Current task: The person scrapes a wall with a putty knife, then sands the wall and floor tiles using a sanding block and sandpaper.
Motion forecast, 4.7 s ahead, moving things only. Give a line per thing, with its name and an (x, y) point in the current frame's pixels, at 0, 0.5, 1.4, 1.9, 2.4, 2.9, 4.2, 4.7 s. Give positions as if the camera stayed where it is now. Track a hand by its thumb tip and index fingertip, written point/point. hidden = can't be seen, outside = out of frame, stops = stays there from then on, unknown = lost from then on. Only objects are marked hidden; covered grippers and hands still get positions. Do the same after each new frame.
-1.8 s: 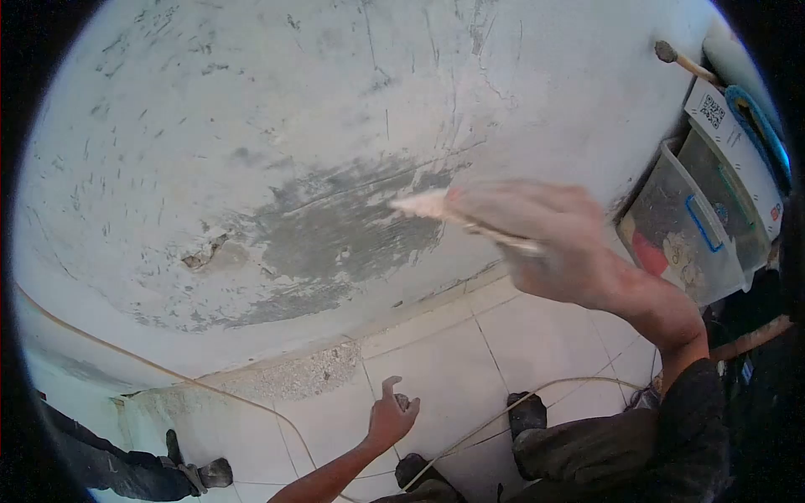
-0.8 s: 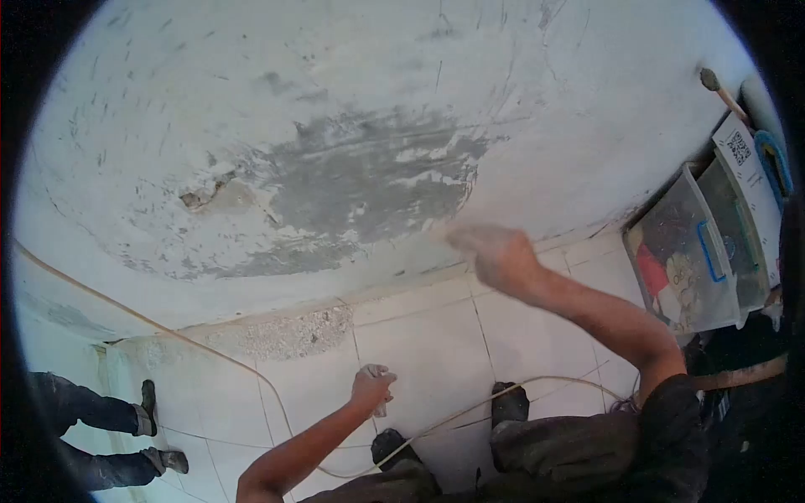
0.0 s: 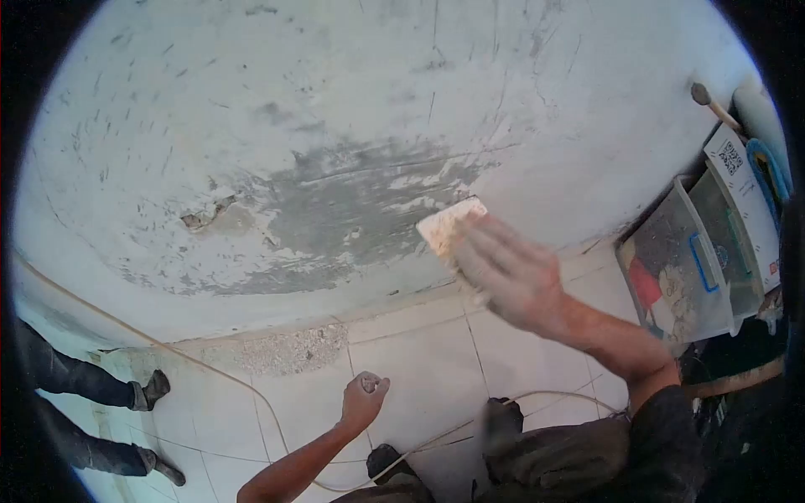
putty knife: (460, 239) (455, 248) (540, 201) (455, 229) (542, 218) (490, 219) (473, 231) (468, 245)
folded sandpaper: (367, 382) (373, 390) (369, 389) (368, 392) (366, 392) (372, 402) (388, 398) (389, 394)
left hand: (386, 381)/(377, 387) (389, 389)/(379, 391) (384, 390)/(375, 388) (378, 391)/(368, 388) (379, 389)/(368, 384) (389, 404)/(382, 405) (404, 396)/(395, 395) (404, 396)/(396, 395)
right hand: (483, 261)/(464, 242) (483, 270)/(459, 252) (559, 227)/(551, 192) (490, 236)/(470, 214) (554, 229)/(541, 208) (531, 242)/(521, 217) (499, 239)/(491, 235) (502, 262)/(478, 251)

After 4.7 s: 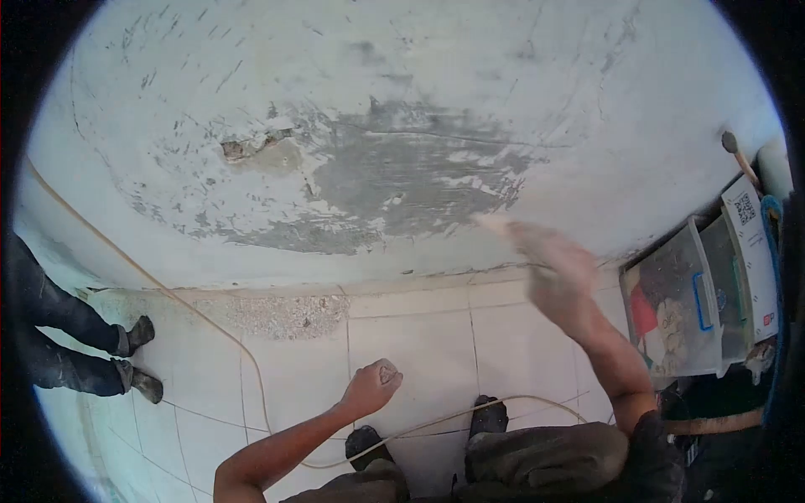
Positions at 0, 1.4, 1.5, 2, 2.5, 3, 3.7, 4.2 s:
putty knife: (508, 231) (486, 236) (491, 247) (577, 235) (622, 224) (504, 233) (577, 227) (503, 227)
right hand: (535, 254)/(518, 238) (510, 258)/(494, 240) (512, 266)/(497, 246) (567, 243)/(563, 223) (603, 243)/(615, 220) (537, 248)/(523, 235) (546, 252)/(539, 238) (534, 253)/(524, 239)

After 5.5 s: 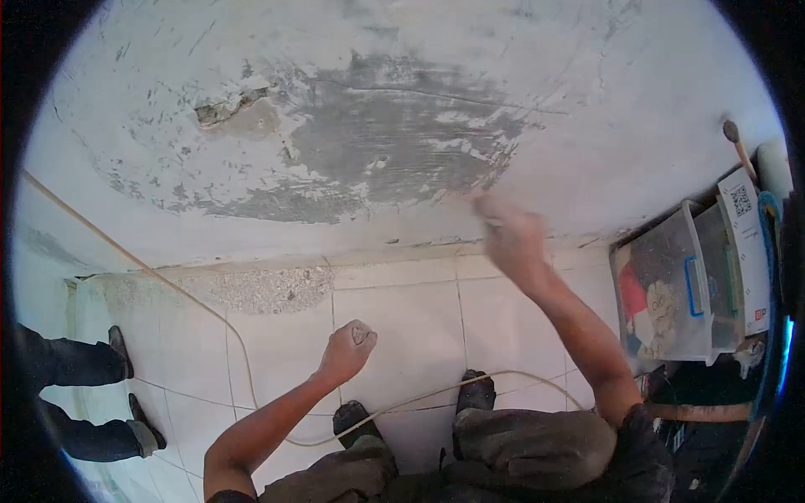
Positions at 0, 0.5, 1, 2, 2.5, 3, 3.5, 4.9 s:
putty knife: (478, 205) (457, 228) (452, 233) (456, 231) (479, 226) (507, 198) (568, 172) (697, 159)
right hand: (495, 222)/(475, 209) (481, 239)/(469, 230) (469, 241)/(459, 234) (476, 246)/(460, 237) (493, 236)/(473, 222) (531, 218)/(504, 187) (587, 203)/(579, 165) (666, 183)/(680, 161)

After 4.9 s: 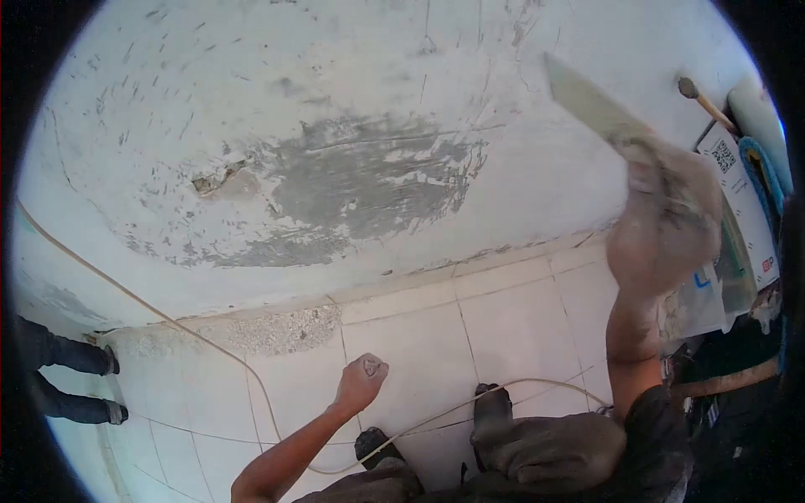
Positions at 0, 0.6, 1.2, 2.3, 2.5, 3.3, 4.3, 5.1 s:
putty knife: (614, 128) (458, 228) (488, 191) (459, 218) (505, 192) (481, 218) (524, 210) (457, 244)
right hand: (592, 162)/(590, 138) (483, 239)/(458, 228) (519, 209)/(492, 197) (491, 231)/(473, 226) (526, 221)/(520, 209) (505, 238)/(492, 234) (525, 228)/(519, 218) (476, 255)/(460, 250)

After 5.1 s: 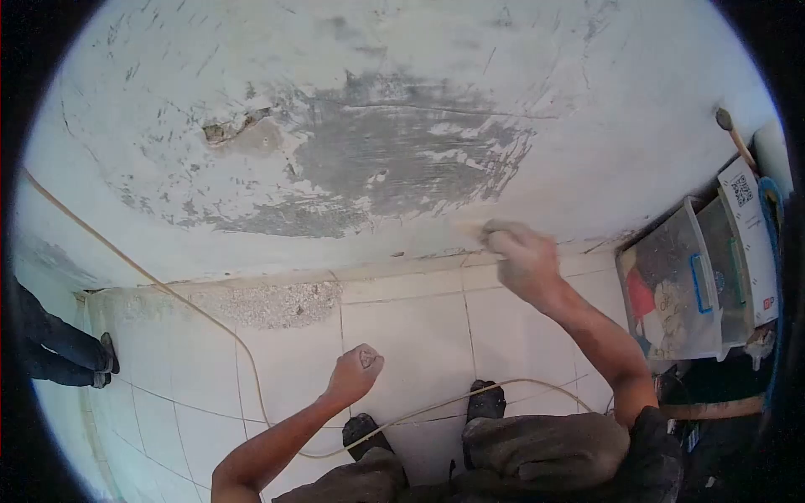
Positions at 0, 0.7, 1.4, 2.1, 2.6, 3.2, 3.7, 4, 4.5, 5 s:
putty knife: (484, 234) (480, 219) (503, 215) (523, 176) (499, 189) (622, 166) (598, 176) (493, 217) (491, 229) (491, 221)
right hand: (503, 248)/(488, 241) (504, 236)/(491, 230) (526, 238)/(515, 227) (548, 197)/(546, 197) (525, 202)/(503, 197) (619, 161)/(619, 151) (599, 186)/(596, 179) (513, 232)/(500, 222) (506, 241)/(496, 238) (518, 234)/(508, 234)

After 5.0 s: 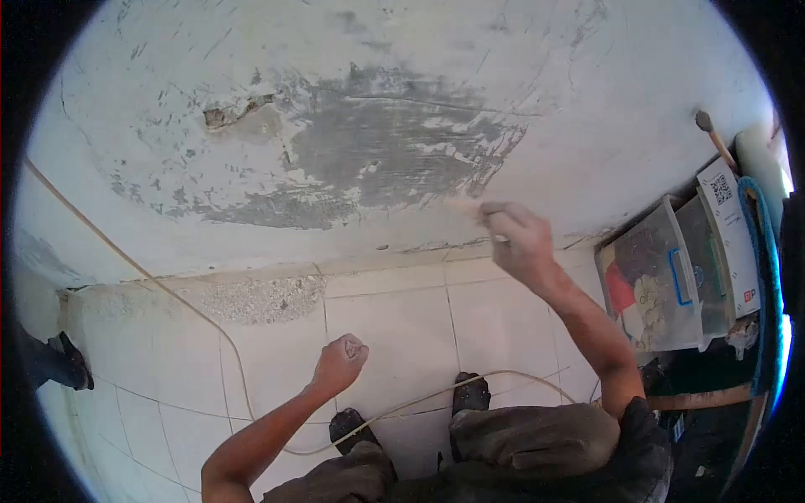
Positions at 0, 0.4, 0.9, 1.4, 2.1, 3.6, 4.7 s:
putty knife: (477, 213) (481, 211) (489, 211) (589, 138) (558, 140) (551, 173) (500, 196)
right hand: (503, 225)/(493, 225) (503, 218)/(497, 220) (504, 216)/(498, 220) (593, 155)/(596, 158) (569, 144)/(566, 128) (566, 191)/(563, 174) (513, 208)/(495, 184)

